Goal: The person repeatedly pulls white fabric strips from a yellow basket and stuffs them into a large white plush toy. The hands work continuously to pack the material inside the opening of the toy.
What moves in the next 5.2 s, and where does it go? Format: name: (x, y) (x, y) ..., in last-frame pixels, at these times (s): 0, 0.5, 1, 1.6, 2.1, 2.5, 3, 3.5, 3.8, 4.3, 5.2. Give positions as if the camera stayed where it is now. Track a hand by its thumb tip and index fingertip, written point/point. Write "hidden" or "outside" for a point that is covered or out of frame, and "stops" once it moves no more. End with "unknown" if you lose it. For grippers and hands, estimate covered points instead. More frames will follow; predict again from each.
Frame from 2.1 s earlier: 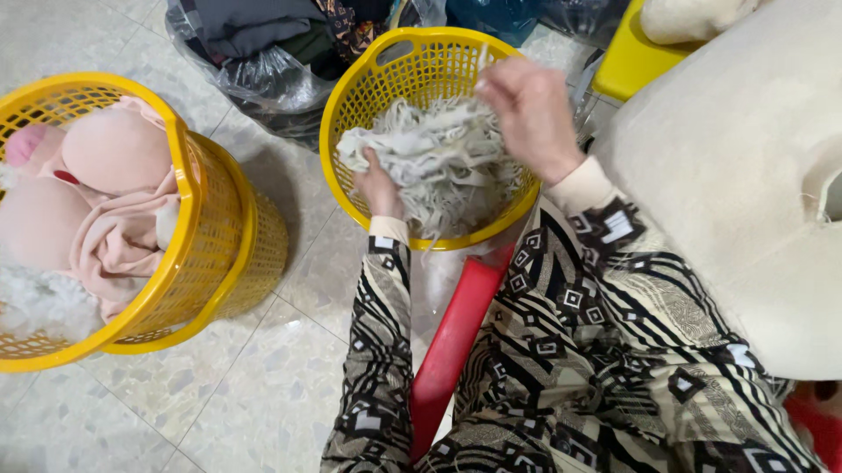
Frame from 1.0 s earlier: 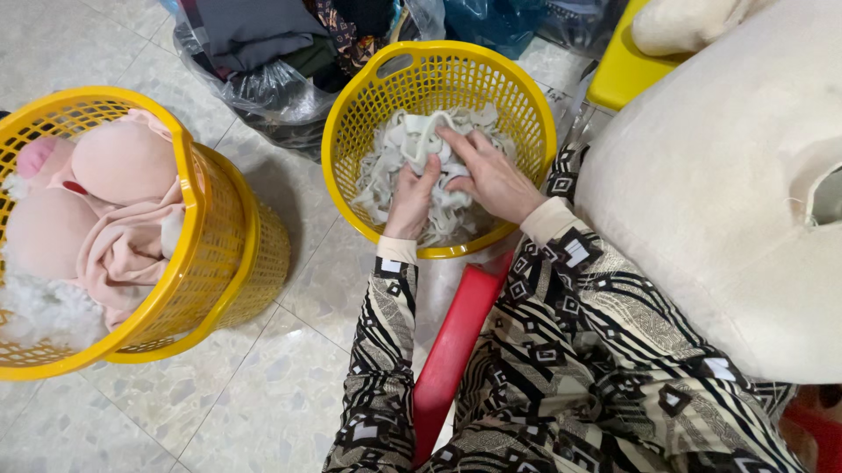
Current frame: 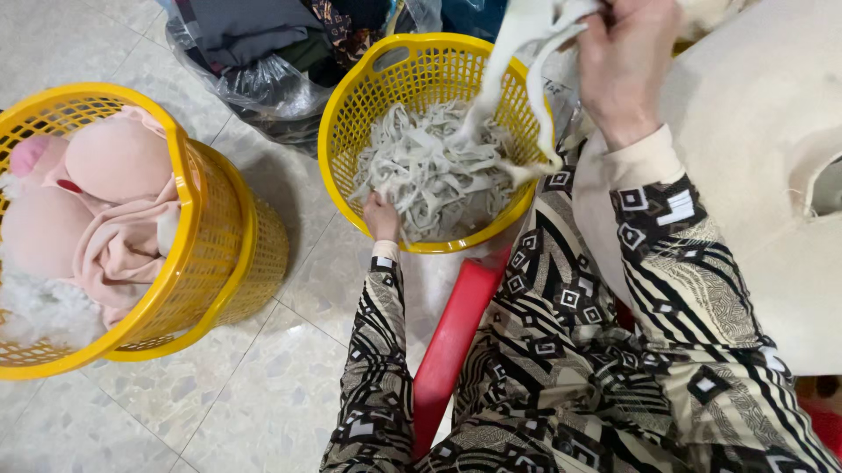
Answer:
large white plush toy: (750, 184) (750, 184) (750, 184) outside outside (832, 161) (807, 167) (832, 168) outside outside outside
pile of white fabric strips: (441, 164) (452, 157) (475, 148) (496, 146) stops
tangled bunch of white fabric strips: hidden hidden hidden outside outside (801, 95) (796, 147) outside outside outside outside
left hand: (384, 188)/(383, 193) (426, 96)/(404, 80) (455, 85)/(438, 64) (804, 83)/outside (794, 95)/outside (792, 57)/(831, 35) outside (759, 100)/outside (766, 99)/outside (784, 76)/outside (753, 143)/(806, 133)
right hand: (592, 14)/(576, 8) (514, 120)/(521, 48) (778, 175)/(802, 147) (819, 245)/outside (821, 211)/(830, 227) (739, 131)/(758, 125) (776, 141)/(826, 99) (812, 155)/(825, 122) outside outside (787, 243)/outside

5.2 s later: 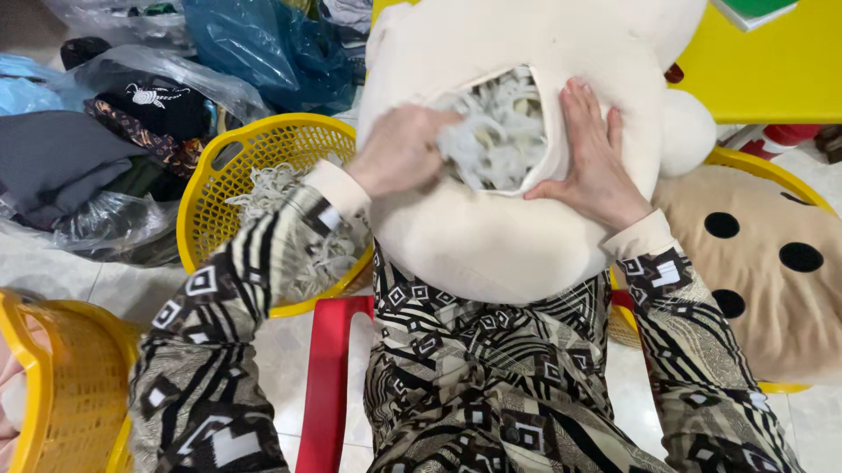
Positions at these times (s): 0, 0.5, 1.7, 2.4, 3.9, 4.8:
large white plush toy: (526, 138) (519, 131) (520, 108) (451, 154) stops
tangled bunch of white fabric strips: (493, 131) (471, 70) (336, 158) (297, 192) (332, 156) (365, 131)
left hand: (438, 144)/(467, 125) (418, 13)/(421, 11) (239, 223)/(248, 204) (257, 197)/(263, 182) (115, 196)/(130, 197) (207, 186)/(227, 181)
right hand: (524, 198)/(571, 85) (518, 171)/(568, 75) (528, 119)/(560, 21) (343, 171)/(300, 137) (278, 186)/(257, 168) (244, 181)/(228, 166)

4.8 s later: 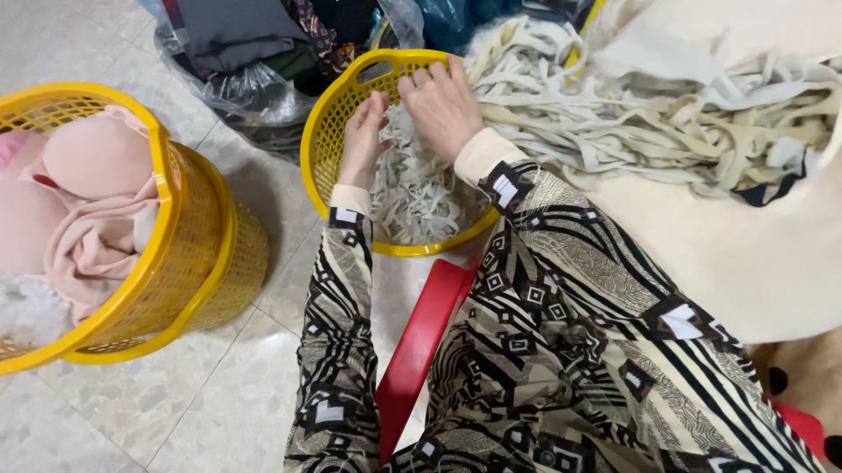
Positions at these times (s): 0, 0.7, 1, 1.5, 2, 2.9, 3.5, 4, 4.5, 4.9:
tangled bunch of white fabric strips: (592, 112) (604, 113) (521, 116) (543, 121) (536, 113) (585, 116) (611, 115) (648, 123) (574, 111) (593, 128)
left hand: (377, 98)/(390, 99) (412, 81)/(427, 56) (310, 105)/(319, 90) (337, 169)/(341, 162) (448, 175)/(418, 132) (329, 185)/(335, 181) (401, 133)/(393, 115) (537, 114)/(537, 106) (404, 169)/(407, 163) (446, 139)/(450, 112)
right hand: (423, 110)/(415, 87) (487, 140)/(489, 79) (525, 126)/(510, 83) (512, 99)/(504, 96) (517, 97)/(512, 91) (510, 128)/(525, 124) (505, 195)/(508, 148) (565, 155)/(590, 69) (634, 84)/(641, 76) (546, 171)/(515, 100)

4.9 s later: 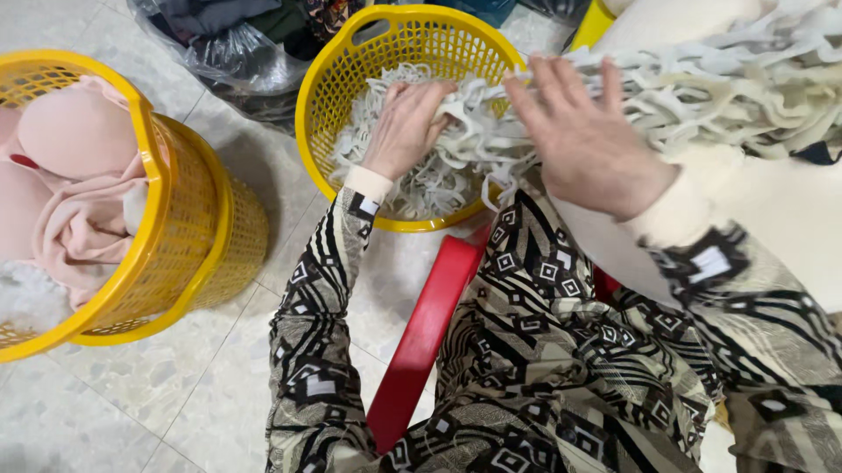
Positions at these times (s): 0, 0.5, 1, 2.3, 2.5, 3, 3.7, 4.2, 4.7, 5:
large white plush toy: (737, 164) (737, 164) (737, 164) (737, 164) (737, 164) (811, 140) (718, 145) (692, 118) stops
tangled bunch of white fabric strips: (605, 102) (605, 109) (525, 108) (715, 72) (751, 65) (655, 96) (444, 71) (424, 93) (414, 70) (424, 97)
left hand: (448, 117)/(452, 88) (488, 130)/(485, 70) (381, 175)/(383, 163) (614, 106)/(611, 36) (693, 155)/outside (633, 106)/(631, 102) (405, 42)/(403, 18) (376, 81)/(361, 58) (390, 87)/(365, 74) (395, 127)/(378, 119)
right hand: (554, 150)/(521, 74) (514, 91)/(514, 87) (550, 58)/(554, 57) (790, 113)/outside (745, 161)/outside (716, 74)/(715, 33) (733, 82)/(788, 8) (549, 28)/(541, 20) (464, 39)/(467, 8) (504, 92)/(489, 47)

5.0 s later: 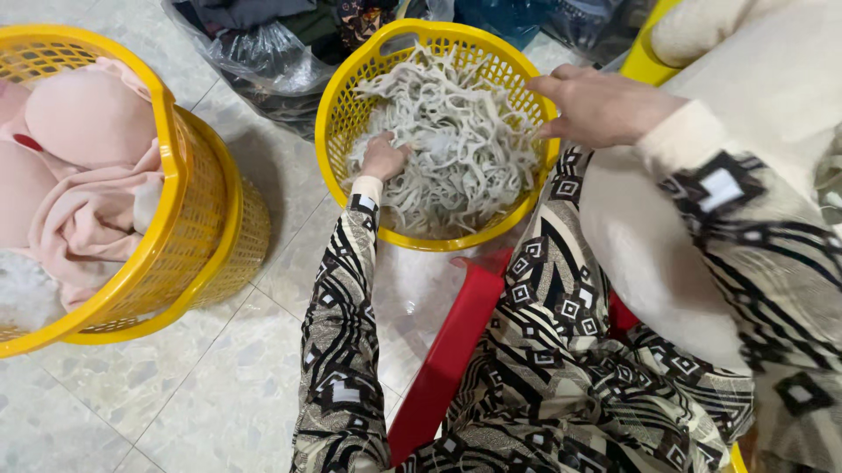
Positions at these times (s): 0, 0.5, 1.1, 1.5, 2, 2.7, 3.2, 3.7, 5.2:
large white plush toy: (737, 171) (841, 193) outside outside outside outside (835, 192) (796, 189) (720, 193)
bunch of white and beige fabric strips: hidden outside outside outside (825, 119) outside (798, 151) (734, 191) (404, 95)
left hand: (408, 147)/(390, 136) (701, 112)/(722, 41) (832, 155)/outside (809, 222)/(823, 53) (755, 161)/(748, 4) (825, 173)/(840, 107) (721, 188)/(733, 168) (625, 225)/(627, 218) (403, 143)/(380, 108)
right hand: (542, 136)/(529, 86) outside outside outside (790, 133)/(819, 106) (799, 228)/outside (746, 189)/outside (767, 167)/(822, 108) (440, 106)/(436, 74)

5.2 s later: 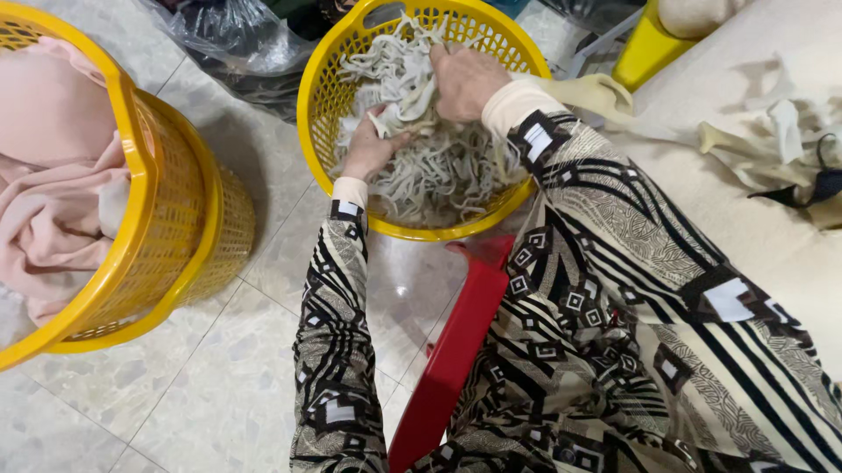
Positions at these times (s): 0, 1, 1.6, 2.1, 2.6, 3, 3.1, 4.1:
large white plush toy: (750, 164) (750, 164) (750, 164) (750, 164) (750, 164) (784, 167) (777, 176) (767, 189)
bunch of white and beige fabric strips: (414, 85) (495, 52) (587, 13) (801, 149) (805, 127) (732, 129) (621, 117) outside
left hand: (413, 135)/(387, 99) (435, 98)/(429, 69) (403, 146)/(368, 93) (425, 90)/(403, 30) (741, 151)/(791, 88) (630, 149)/(625, 146) (548, 105)/(535, 112) (454, 98)/(457, 52)
right hand: (454, 97)/(450, 63) (568, 22)/(560, 10) (565, 65)/(559, 23) (831, 93)/outside (797, 214)/outside (760, 144)/(778, 117) (771, 146)/(797, 115) outside

